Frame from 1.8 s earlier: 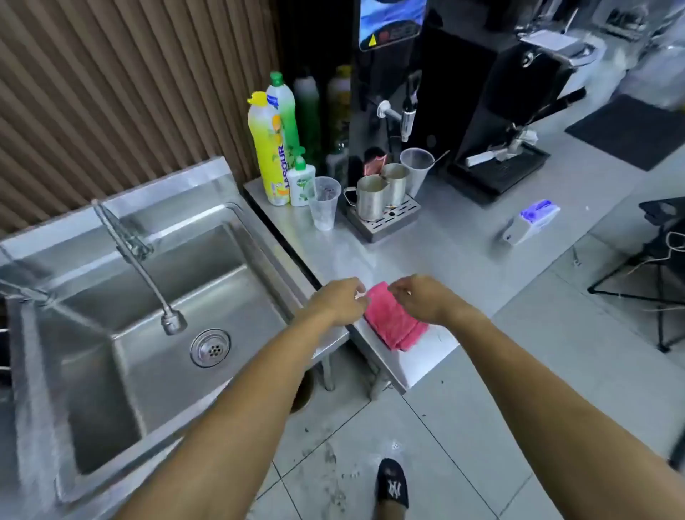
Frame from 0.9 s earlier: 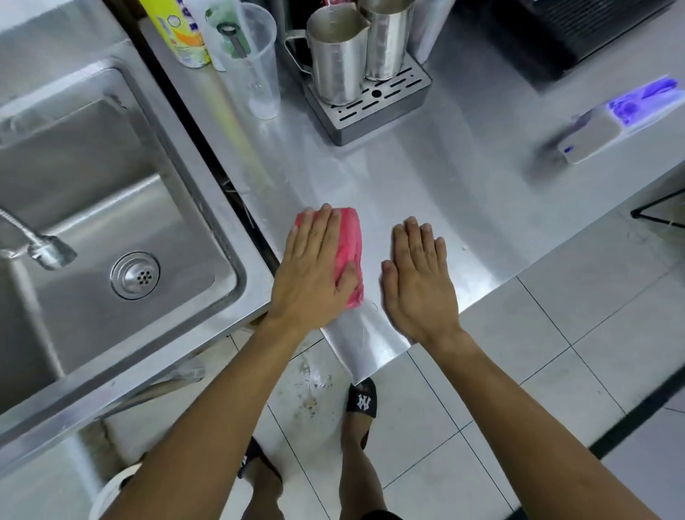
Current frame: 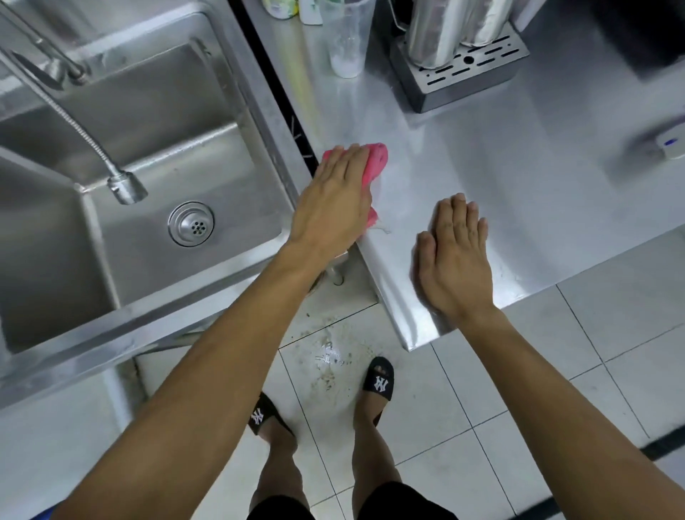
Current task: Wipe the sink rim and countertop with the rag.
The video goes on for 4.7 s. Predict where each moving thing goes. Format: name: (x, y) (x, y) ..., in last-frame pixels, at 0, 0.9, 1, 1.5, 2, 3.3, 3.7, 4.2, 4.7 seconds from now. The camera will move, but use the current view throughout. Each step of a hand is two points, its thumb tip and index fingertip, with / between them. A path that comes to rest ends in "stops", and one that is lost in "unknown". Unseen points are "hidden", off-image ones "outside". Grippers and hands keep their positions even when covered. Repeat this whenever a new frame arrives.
pink rag: (355, 180) (305, 235) (308, 241) (316, 223) (307, 226) (197, 282) (114, 329) (135, 321) (150, 311)
left hand: (365, 198)/(360, 147) (330, 234)/(312, 208) (331, 257)/(320, 220) (344, 245)/(329, 207) (339, 233)/(317, 198) (225, 282)/(204, 252) (125, 336)/(116, 302) (149, 339)/(147, 299) (166, 326)/(164, 287)
right hand: (431, 234)/(451, 201) (360, 246)/(371, 210) (362, 245)/(369, 209) (366, 248)/(369, 210) (363, 246)/(370, 211) (326, 256)/(325, 216) (265, 276)/(268, 245) (231, 280)/(232, 254) (203, 296)/(210, 263)

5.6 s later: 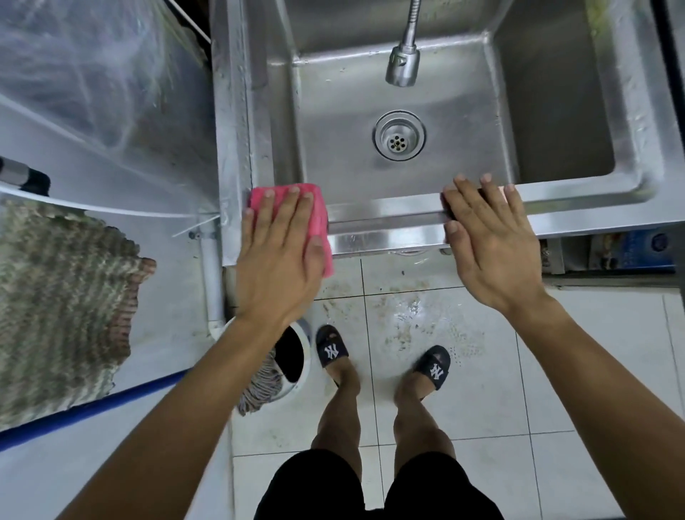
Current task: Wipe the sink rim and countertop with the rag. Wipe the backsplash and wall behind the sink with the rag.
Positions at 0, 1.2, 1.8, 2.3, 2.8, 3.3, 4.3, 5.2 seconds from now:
pink rag: (290, 225) (251, 223) (309, 225) (249, 235) (244, 108) (250, 103) (233, 80) outside
left hand: (309, 235)/(297, 196) (268, 227)/(254, 187) (332, 241)/(331, 203) (261, 256)/(246, 213) (259, 108)/(245, 70) (256, 103)/(252, 64) (256, 178)/(236, 138) (260, 127)/(238, 98)
right hand: (460, 218)/(456, 185) (347, 237)/(347, 197) (372, 227)/(355, 192) (332, 234)/(326, 199) (329, 234)/(326, 198) (270, 247)/(251, 210) (227, 94)/(207, 79) outside

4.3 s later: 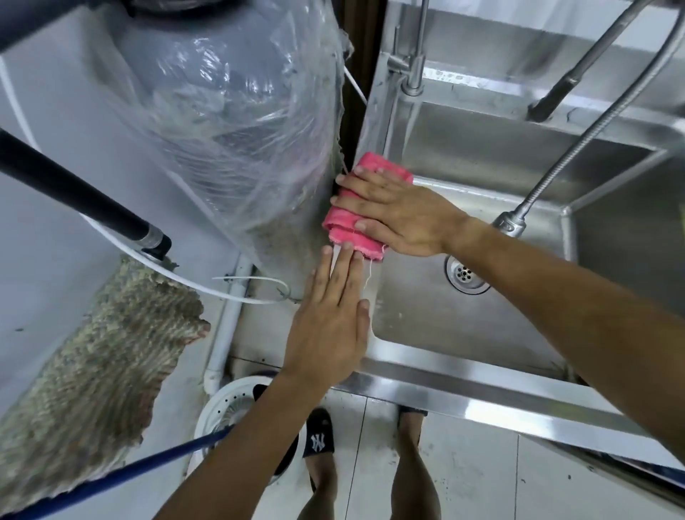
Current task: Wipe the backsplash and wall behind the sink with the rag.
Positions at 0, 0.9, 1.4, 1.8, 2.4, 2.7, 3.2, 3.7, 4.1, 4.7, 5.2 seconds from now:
pink rag: (368, 207) (374, 108) (367, 127) (379, 126) (384, 84) (382, 69) (386, 97) (380, 124) (384, 116) (374, 95) outside
left hand: (361, 301)/(353, 255) (377, 252)/(362, 218) (380, 242)/(360, 203) (381, 241)/(362, 203) (389, 216)/(369, 182) (391, 217)/(372, 180) (391, 217)/(373, 179) (390, 216)/(374, 179) (390, 216)/(374, 178) (400, 201)/(390, 160) (407, 182)/(394, 158)
right hand: (362, 220)/(342, 196) (375, 111)/(366, 85) (372, 141)/(354, 117) (373, 143)/(372, 105) (374, 105)/(372, 78) (365, 77)/(366, 44) (371, 108)/(377, 74) (380, 144)/(376, 108) (384, 142)/(381, 108) (377, 106)/(374, 76) outside

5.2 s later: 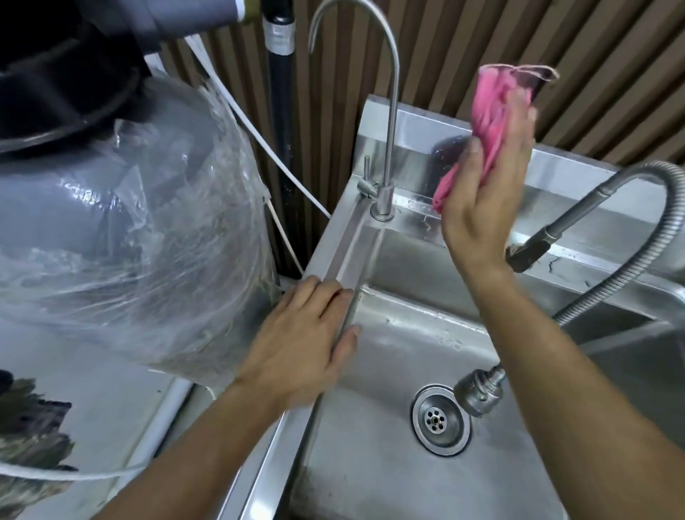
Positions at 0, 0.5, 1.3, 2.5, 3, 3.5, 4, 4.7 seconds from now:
pink rag: (486, 129) (367, 123) (424, 132) (559, 154) (436, 158) (390, 156) (432, 148) (469, 219)
left hand: (352, 328)/(346, 292) (364, 295)/(359, 250) (365, 299)/(358, 252) (370, 257)/(363, 223) stops
right hand: (481, 140)/(513, 100) (371, 164)/(355, 116) (419, 156)/(420, 108) (525, 156)/(569, 142) (429, 203)/(408, 169) (389, 195)/(363, 168) (425, 183)/(420, 139) (440, 229)/(469, 203)

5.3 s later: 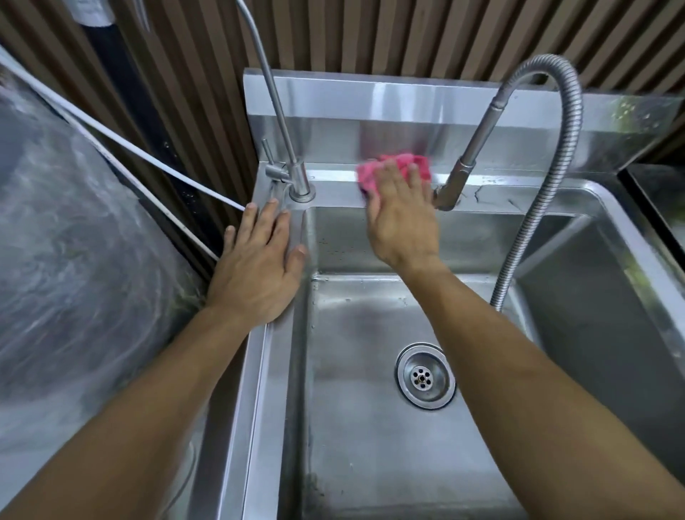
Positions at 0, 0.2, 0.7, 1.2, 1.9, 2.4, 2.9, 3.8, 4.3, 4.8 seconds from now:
pink rag: (394, 177) (399, 185) (339, 171) (359, 157) (375, 195) (406, 121) (432, 117) (395, 110) (437, 113) (398, 173)
right hand: (373, 189)/(382, 164) (370, 187)/(384, 166) (321, 198)/(313, 168) (381, 121)/(362, 121) (334, 206)/(336, 172) (395, 93)/(432, 69) (419, 107)/(455, 86) (360, 106)/(387, 70) (428, 114)/(454, 88) (393, 187)/(407, 167)

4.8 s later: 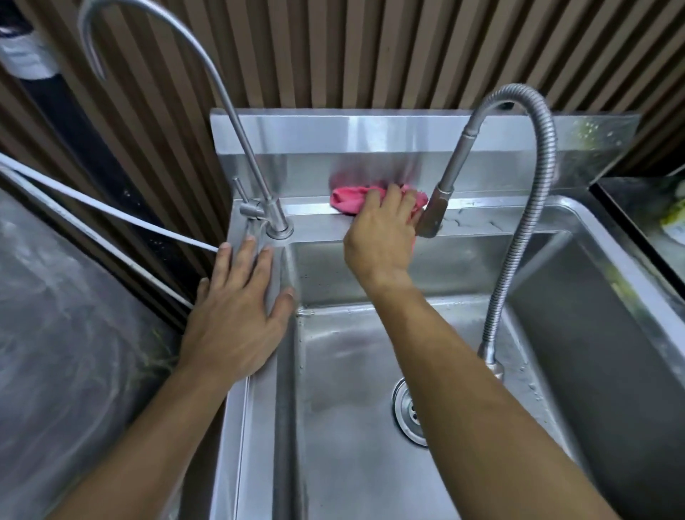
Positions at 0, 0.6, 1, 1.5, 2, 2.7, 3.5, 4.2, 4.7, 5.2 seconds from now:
pink rag: (377, 202) (360, 202) outside (495, 123) (569, 124) (530, 131) (609, 128) (458, 198) (462, 210) (466, 221)
left hand: (288, 289)/(268, 247) (296, 291)/(269, 246) (306, 286)/(282, 250) (396, 155)/(393, 101) (402, 157)/(392, 97) (403, 159)/(394, 97) (400, 163)/(394, 96) (387, 162)/(393, 102) (384, 184)/(394, 126) (386, 212)/(384, 156)
right hand: (373, 217)/(386, 195) (371, 214)/(363, 196) outside (475, 149)/(479, 104) (565, 126)/(583, 93) (501, 142)/(514, 103) (632, 109)/(624, 109) (460, 228)/(458, 187) unknown

